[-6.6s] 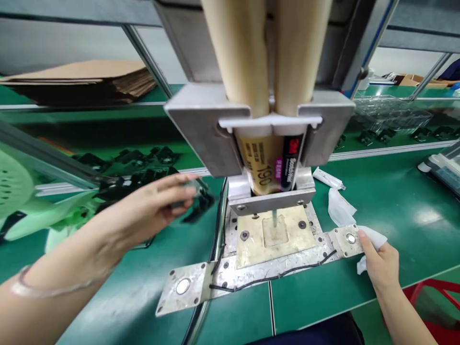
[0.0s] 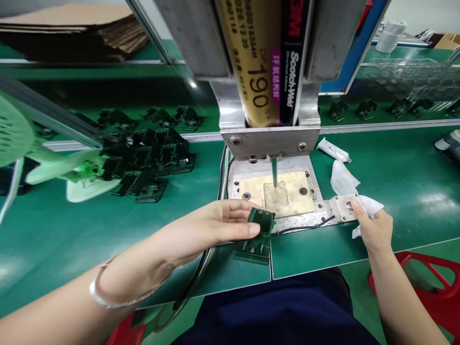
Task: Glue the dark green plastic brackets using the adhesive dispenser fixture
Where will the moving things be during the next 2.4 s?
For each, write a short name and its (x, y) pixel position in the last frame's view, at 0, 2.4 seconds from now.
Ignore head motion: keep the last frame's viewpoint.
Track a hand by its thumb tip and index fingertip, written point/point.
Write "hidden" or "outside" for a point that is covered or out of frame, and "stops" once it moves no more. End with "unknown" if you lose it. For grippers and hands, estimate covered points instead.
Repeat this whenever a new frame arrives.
dark green plastic bracket: (187, 118) (230, 215)
left hand: (261, 230)/(256, 214) (226, 215)/(235, 192)

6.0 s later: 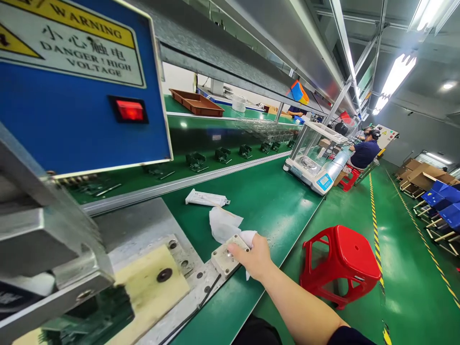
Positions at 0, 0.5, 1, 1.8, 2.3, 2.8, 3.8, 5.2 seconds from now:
dark green plastic bracket: (97, 321) (97, 321) (97, 321) (97, 321) outside hidden hidden hidden
white wiping tissue: (249, 241) (249, 241) (255, 243) (257, 241) (256, 243) outside outside (266, 246)
right hand: (226, 248)/(232, 250) (228, 247)/(232, 249) (236, 248)/(243, 242) (239, 247)/(246, 240) (236, 248)/(244, 242) outside unknown

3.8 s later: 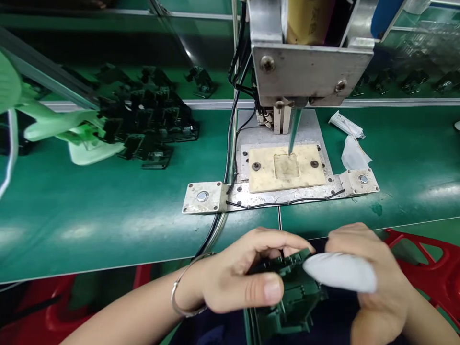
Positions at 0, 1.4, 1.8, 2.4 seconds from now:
dark green plastic bracket: (284, 295) hidden (235, 79) hidden
dark green plastic bracket: (201, 81) (201, 81) (194, 81) (177, 80)
white wiping tissue: (341, 271) (377, 194) (374, 192) (370, 190)
right hand: outside/(337, 282) (366, 185)/(363, 195) unknown

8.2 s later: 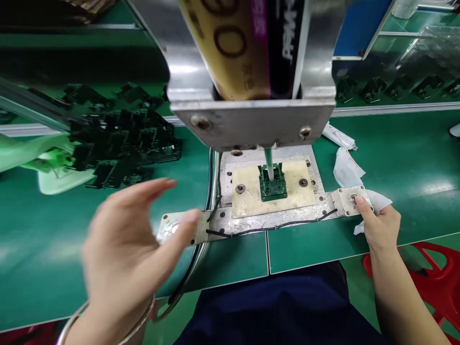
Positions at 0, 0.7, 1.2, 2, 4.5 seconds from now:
dark green plastic bracket: (272, 182) (270, 201) (274, 282) outside hidden
white wiping tissue: (376, 203) (374, 204) (324, 287) outside (369, 205)
left hand: (201, 212)/(172, 183) (284, 201)/(272, 194) (292, 318)/(302, 258) outside/(260, 317) unknown
right hand: (355, 195)/(357, 193) (352, 194)/(355, 192) (292, 340)/(307, 289) (325, 323)/(319, 330) (357, 196)/(352, 194)

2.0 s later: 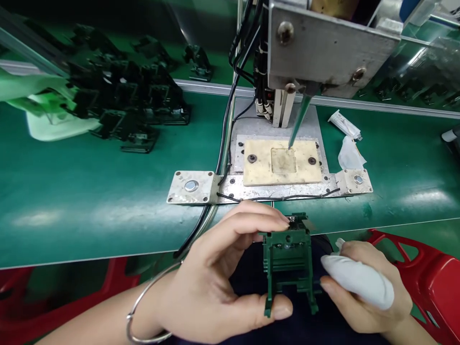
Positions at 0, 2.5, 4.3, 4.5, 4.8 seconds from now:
dark green plastic bracket: (198, 62) hidden (281, 159) stops
white wiping tissue: (358, 280) (366, 191) (373, 180) (377, 170) (369, 175)
right hand: (331, 266)/(327, 269) (357, 180)/(350, 181) (371, 166)/(355, 172) (371, 161)/(355, 166) (359, 167)/(352, 170)

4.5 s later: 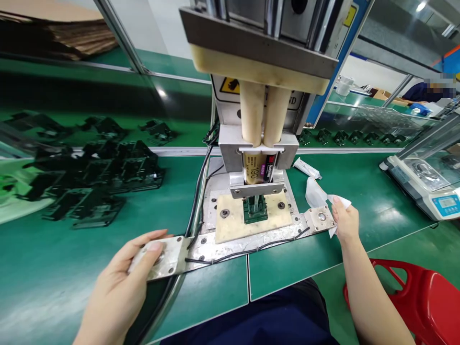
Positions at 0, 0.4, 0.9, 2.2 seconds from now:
right hand: (331, 198)/(324, 202) (325, 204)/(322, 205) stops

